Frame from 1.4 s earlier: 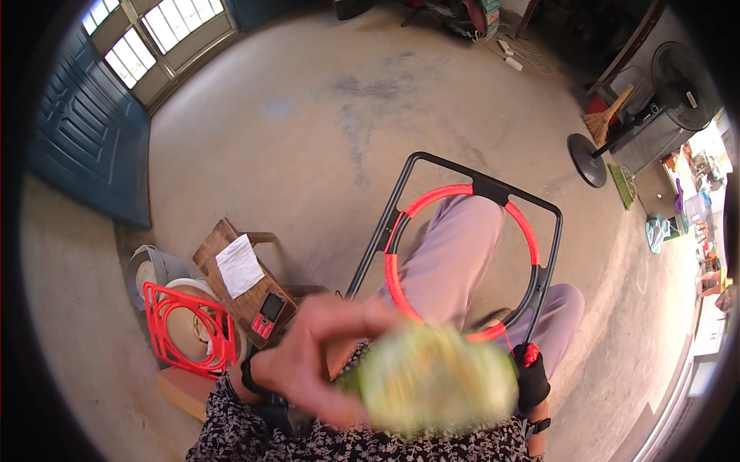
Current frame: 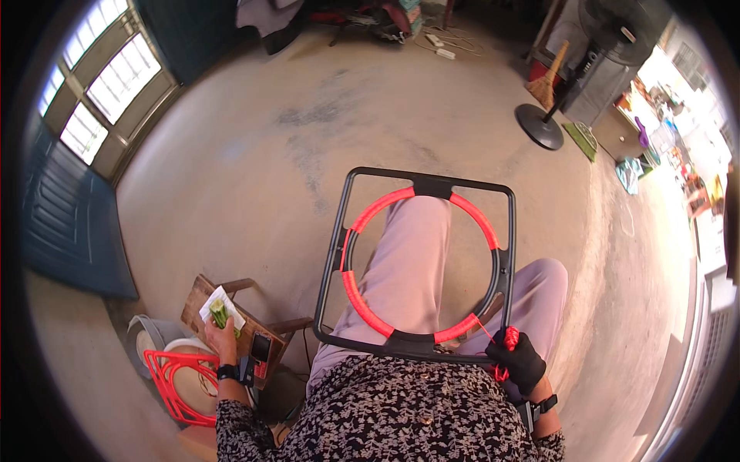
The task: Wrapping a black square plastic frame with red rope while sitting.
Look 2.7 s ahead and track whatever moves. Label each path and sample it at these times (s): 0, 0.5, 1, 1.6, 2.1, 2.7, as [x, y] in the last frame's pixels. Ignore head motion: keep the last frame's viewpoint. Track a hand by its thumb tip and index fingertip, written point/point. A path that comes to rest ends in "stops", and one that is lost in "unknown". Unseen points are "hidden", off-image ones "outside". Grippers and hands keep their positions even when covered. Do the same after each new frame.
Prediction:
left hand: [229, 318]/[213, 315] [279, 275]/[283, 292] [375, 225]/[364, 193] [327, 327]/[329, 335] [317, 372]/[306, 376] [459, 313]/[458, 320]
right hand: [490, 347]/[495, 349] [483, 345]/[488, 348] [480, 347]/[483, 349] stops

